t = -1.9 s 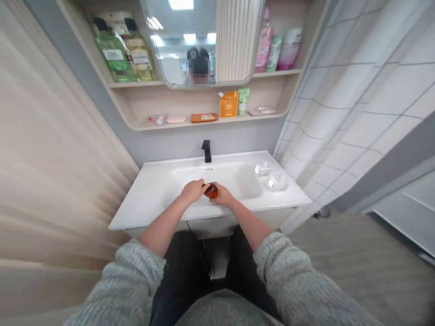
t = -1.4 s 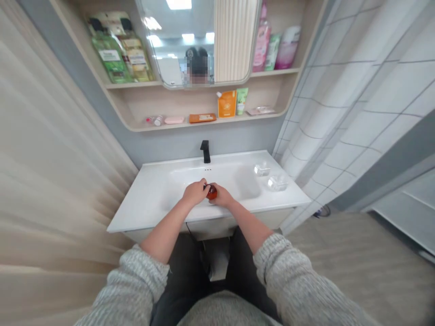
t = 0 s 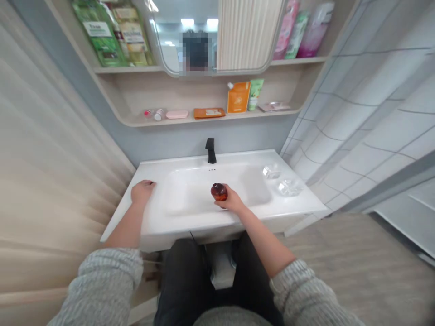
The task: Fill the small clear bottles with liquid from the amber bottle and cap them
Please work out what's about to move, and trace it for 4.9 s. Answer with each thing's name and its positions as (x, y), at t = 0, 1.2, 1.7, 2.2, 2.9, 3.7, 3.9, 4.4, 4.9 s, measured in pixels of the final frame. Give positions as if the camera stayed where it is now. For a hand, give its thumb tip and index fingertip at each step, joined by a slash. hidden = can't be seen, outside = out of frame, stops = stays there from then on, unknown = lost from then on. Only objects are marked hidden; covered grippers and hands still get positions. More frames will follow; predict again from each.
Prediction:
amber bottle: (220, 192) (128, 214) (126, 210) stops
small clear square bottle: (288, 188) (288, 188) (288, 188) (288, 188) (281, 188) (216, 205) stops
white pump cap with tube: (294, 185) (294, 185) (294, 185) (294, 185) (286, 186) (214, 198) stops
left hand: (155, 183)/(151, 184) (141, 210)/(124, 210) (140, 208)/(122, 208) (160, 217)/(155, 211) (188, 205)/(186, 204) (218, 203)/(218, 198) (218, 204)/(213, 201) (211, 207)/(205, 197) (210, 207)/(206, 195)
right hand: (216, 203)/(218, 187) (233, 206)/(232, 200) (237, 204)/(237, 200) (251, 200)/(252, 196) (269, 190)/(283, 185) (213, 215)/(215, 198) stops

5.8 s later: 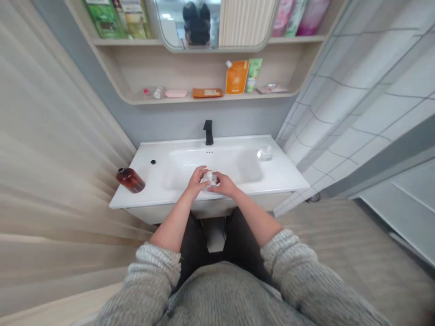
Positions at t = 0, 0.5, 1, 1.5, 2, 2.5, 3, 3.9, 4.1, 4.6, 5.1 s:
small clear square bottle: (211, 180) (211, 182) (211, 181) (212, 181) (212, 180) (212, 180) (213, 180) (212, 181) (211, 181) (190, 195) (146, 210)
white pump cap with tube: (209, 175) (208, 172) (206, 169) (187, 171) hidden hidden hidden (152, 177) stops
left hand: (211, 183)/(205, 170) (211, 177)/(207, 165) (208, 172)/(210, 165) (193, 174)/(188, 171) (158, 181)/(158, 180) (160, 181)/(160, 180) (164, 180)/(163, 176) (128, 181)/(115, 175) (144, 188)/(136, 181) (187, 206)/(185, 188) (155, 218)/(147, 201)
right hand: (208, 190)/(210, 177) (208, 191)/(210, 176) (208, 190)/(210, 177) (209, 190)/(211, 176) (210, 188)/(212, 175) (210, 188)/(212, 175) (210, 189)/(213, 175) (209, 190)/(212, 175) (209, 191)/(210, 176) (191, 211)/(187, 187) (164, 188)/(164, 170)

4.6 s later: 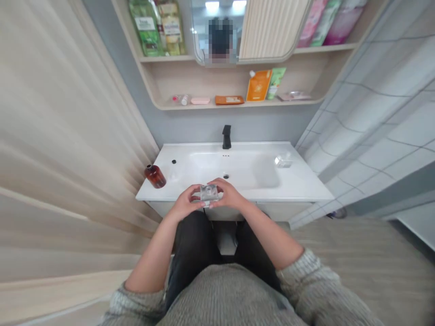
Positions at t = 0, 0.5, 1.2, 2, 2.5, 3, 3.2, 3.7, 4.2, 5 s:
amber bottle: (156, 177) (156, 177) (157, 171) (240, 170) (235, 166) (232, 168) (232, 170) stops
small clear square bottle: (209, 194) (171, 203) (135, 199) (208, 169) (217, 162) (217, 165) (218, 166) (217, 169) stops
left hand: (205, 204)/(203, 187) (177, 211)/(170, 196) (141, 204)/(131, 194) (213, 175)/(206, 165) (220, 168)/(215, 159) (220, 171)/(215, 161) (220, 173)/(216, 163) (221, 175)/(217, 164) stops
right hand: (209, 209)/(206, 187) (186, 185)/(186, 169) (151, 180)/(155, 164) (236, 175)/(240, 165) (231, 170)/(233, 160) (229, 176)/(230, 165) (230, 177)/(230, 165) (230, 179)/(230, 167) stops

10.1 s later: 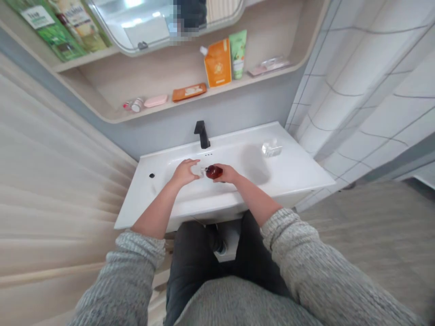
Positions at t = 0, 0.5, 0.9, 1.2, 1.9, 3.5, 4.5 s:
small clear square bottle: (197, 169) (197, 169) (197, 168) (197, 168) (198, 166) (201, 161) (202, 160)
left hand: (201, 177)/(201, 161) (200, 176)/(202, 161) (200, 176)/(202, 160) (199, 176)/(201, 160) (199, 174)/(202, 159) (200, 167)/(206, 154) (199, 166)/(208, 154)

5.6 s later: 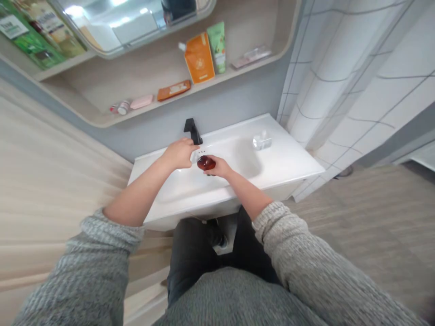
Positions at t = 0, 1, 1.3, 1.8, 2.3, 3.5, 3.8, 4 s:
left hand: (191, 162)/(201, 151) (192, 158)/(202, 149) (194, 158)/(202, 149) (196, 156)/(203, 150) (196, 157)/(202, 150) (197, 155)/(204, 150) (195, 155)/(204, 148) (193, 158)/(201, 148)

